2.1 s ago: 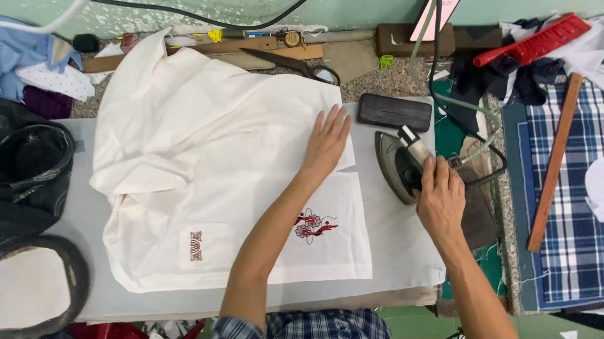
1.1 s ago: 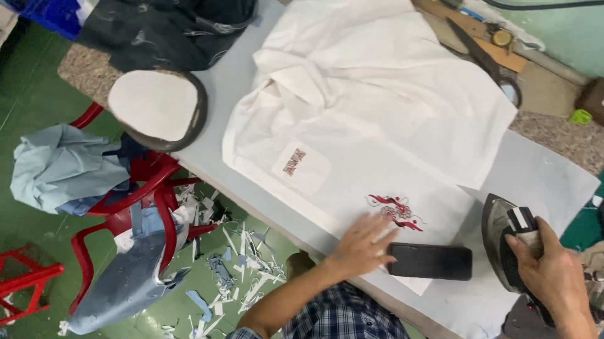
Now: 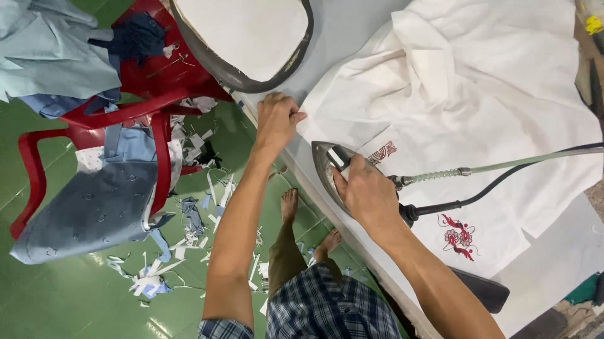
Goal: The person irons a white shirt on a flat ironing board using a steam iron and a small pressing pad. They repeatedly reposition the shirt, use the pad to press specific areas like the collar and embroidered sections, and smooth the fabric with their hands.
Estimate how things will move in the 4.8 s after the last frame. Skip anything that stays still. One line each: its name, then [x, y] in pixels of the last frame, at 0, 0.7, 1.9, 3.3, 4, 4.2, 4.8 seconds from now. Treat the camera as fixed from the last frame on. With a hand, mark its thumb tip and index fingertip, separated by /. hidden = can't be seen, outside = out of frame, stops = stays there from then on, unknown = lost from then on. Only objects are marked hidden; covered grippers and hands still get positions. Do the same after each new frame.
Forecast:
steam iron: [349, 181] [333, 173] [375, 213] [388, 230] [395, 235] [410, 255] [390, 236]
black rectangular pressing block: [479, 290] [479, 290] [479, 290] [320, 226] [346, 155] stops
left hand: [305, 117]/[295, 117] [305, 118]/[296, 118] [299, 116]/[291, 113] [319, 249]/[322, 220] [461, 330]/[455, 303] outside/[460, 307] [464, 338]/[455, 299]
right hand: [331, 175]/[353, 173] [328, 154]/[347, 161] [357, 209]/[376, 204] [374, 223]/[389, 212] [379, 222]/[393, 221] [394, 241]/[407, 239] [374, 224]/[393, 221]

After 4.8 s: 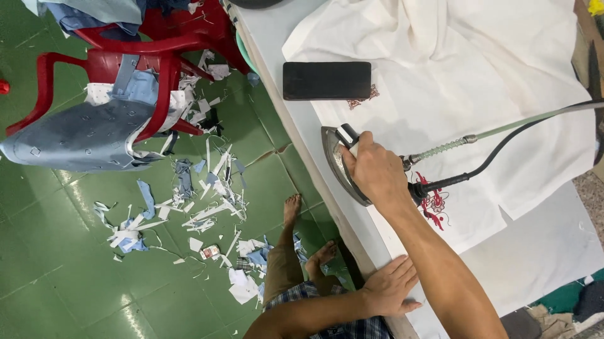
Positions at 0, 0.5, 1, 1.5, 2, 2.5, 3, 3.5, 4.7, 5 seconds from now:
steam iron: [357, 167] [367, 195] [418, 272] [434, 273] [449, 167] [503, 237] [492, 226] [434, 148] [514, 306] [507, 304]
black rectangular pressing block: [327, 81] [327, 81] [327, 81] [327, 81] [327, 81] [327, 81] [327, 81] [326, 79] [436, 230] [415, 163]
left hand: [422, 307]/[421, 270] [417, 311]/[421, 275] outside [373, 228]/[384, 206] [399, 168]/[405, 129] [394, 269]/[413, 240] [378, 159]/[389, 124] [352, 101]/[358, 66] [425, 245]/[454, 245] [415, 183]/[436, 165]
right hand: [341, 150]/[363, 154] [352, 179]/[374, 181] [405, 257]/[419, 261] [423, 260]/[433, 264] [448, 148]/[460, 161] [507, 222]/[521, 234] [491, 212]/[505, 219] [431, 126]/[441, 140] [512, 307]/[539, 314] [480, 330]/[521, 331]

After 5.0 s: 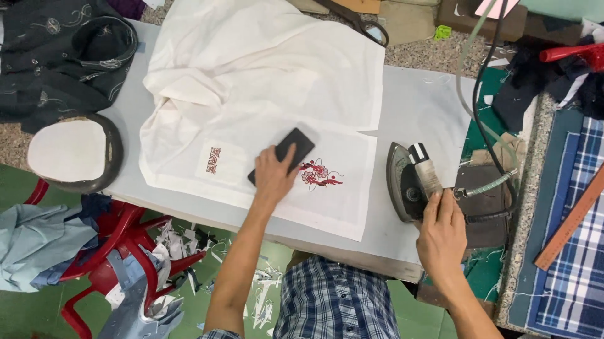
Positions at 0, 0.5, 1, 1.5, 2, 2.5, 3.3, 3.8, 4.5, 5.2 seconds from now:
steam iron: [417, 185] [406, 163] [295, 174] [306, 174] [310, 173] [331, 187] [406, 182] [411, 183] [318, 204] [328, 215]
black rectangular pressing block: [281, 157] [213, 164] [213, 164] [213, 164] [213, 164] [213, 164] [210, 157] [323, 189] [242, 184] [239, 185]
left hand: [297, 168]/[294, 146] [306, 184]/[292, 167] [402, 212]/[392, 205] [387, 193]/[364, 185] [387, 198]/[367, 188] [370, 225]/[337, 215] [236, 162]/[206, 153] [325, 198]/[330, 178] [247, 196]/[255, 175] [247, 200]/[249, 173]
right hand: [422, 219]/[438, 195] [388, 152]/[403, 132] [264, 171]/[280, 161] [279, 174]/[292, 163] [281, 174]/[295, 163] [309, 183]/[325, 176] [417, 205]/[430, 170] [407, 172]/[421, 170] [302, 215]/[310, 196] [311, 227]/[325, 220]

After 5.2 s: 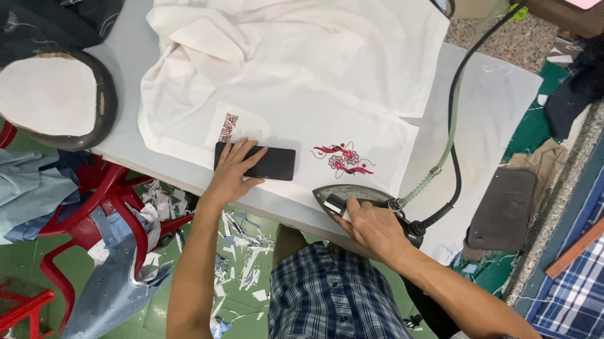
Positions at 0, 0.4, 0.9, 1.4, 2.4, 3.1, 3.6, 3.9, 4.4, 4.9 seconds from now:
steam iron: [359, 209] [395, 216] [459, 186] [419, 181] [463, 150] [469, 156] [396, 199] [404, 203] [402, 207] [397, 212]
black rectangular pressing block: [255, 161] [263, 167] [374, 210] [271, 140] [267, 129] stops
left hand: [264, 180]/[269, 149] [272, 185]/[281, 156] [377, 226]/[391, 207] [286, 155]/[281, 131] [320, 162]/[304, 140] [328, 187]/[306, 168] [370, 220]/[348, 206] [373, 222]/[339, 207] [386, 229]/[336, 209] [388, 232]/[334, 210]
right hand: [339, 221]/[354, 215] [376, 225]/[390, 217] [458, 165]/[476, 166] [422, 165]/[444, 166] [465, 126]/[486, 130] [468, 137]/[478, 132] [379, 206]/[380, 186] [380, 210]/[389, 197] [383, 210]/[392, 199] [378, 215]/[386, 202]

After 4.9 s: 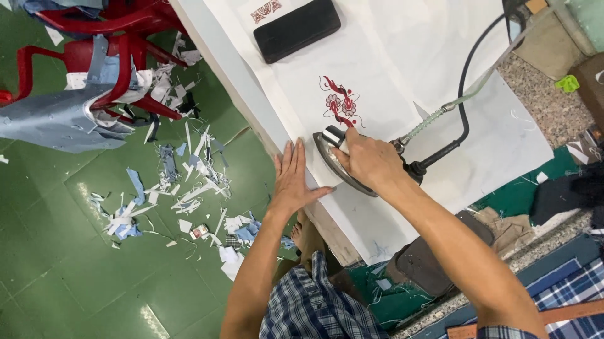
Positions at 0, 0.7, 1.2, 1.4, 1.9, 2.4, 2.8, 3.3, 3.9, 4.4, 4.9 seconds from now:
steam iron: [357, 162] [396, 177] [401, 175] [399, 178] [399, 195] [463, 161] [477, 156] stops
black rectangular pressing block: [296, 29] [296, 29] [296, 29] [296, 29] [303, 29] [376, 180] [406, 174] [397, 169] stops
white embroidered shirt: [368, 42] [368, 42] [368, 42] [368, 42] [368, 42] [368, 42] [368, 42] [368, 42] [368, 42] [368, 42] outside
oval pressing cushion with white top and dark rim: outside outside outside outside outside outside outside outside outside [202, 13] outside
left hand: [335, 192]/[302, 141] [333, 192]/[300, 142] [329, 193]/[300, 144] [320, 171]/[298, 122] [294, 51]/[297, 20] [360, 195]/[378, 176] [367, 180]/[384, 157] outside outside outside outside
right hand: [338, 150]/[353, 150] [380, 162]/[395, 165] [382, 161]/[394, 166] [381, 160]/[393, 166] [414, 171]/[425, 195] [489, 132]/[499, 155] [502, 126]/[514, 150] [383, 34]/[401, 25] outside [191, 55]/[242, 77] [181, 65]/[224, 74]

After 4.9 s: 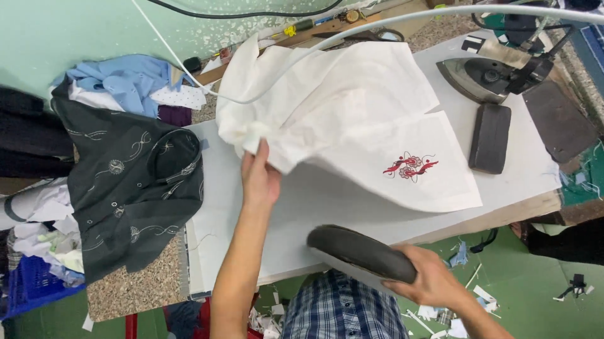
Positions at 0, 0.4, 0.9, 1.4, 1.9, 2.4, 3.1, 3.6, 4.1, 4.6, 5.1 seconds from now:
steam iron: [486, 75] [486, 75] [486, 75] [486, 75] [486, 75] [486, 75] [486, 75] [486, 75] [486, 75] [487, 80] [459, 136]
black rectangular pressing block: [490, 137] [490, 137] [490, 137] [490, 137] [490, 137] [490, 137] [490, 137] [494, 134] [468, 200] [395, 325] [250, 293]
white embroidered shirt: [344, 118] [321, 135] [328, 136] [270, 94] [323, 150] [334, 160] [332, 154] [339, 154] stops
oval pressing cushion with white top and dark rim: [361, 256] [328, 240] [310, 254] [310, 254] [310, 254] hidden hidden hidden hidden hidden hidden
left hand: [263, 145]/[262, 132] [262, 218]/[259, 211] [253, 231]/[258, 222] [165, 153]/[157, 142] [279, 227]/[274, 224] [278, 250]/[264, 242] [320, 218]/[310, 193] [368, 210]/[356, 191] [453, 205]/[471, 190] outside/[371, 305] [264, 292]/[237, 293]
right hand: [385, 283]/[388, 251] [342, 241]/[352, 241] [372, 188]/[366, 187] [369, 87]/[393, 81] [406, 199]/[428, 195] [414, 222]/[436, 211] [326, 222]/[329, 200] [464, 150]/[497, 133] [511, 164]/[509, 164] [491, 74]/[488, 58] [454, 125]/[459, 103]

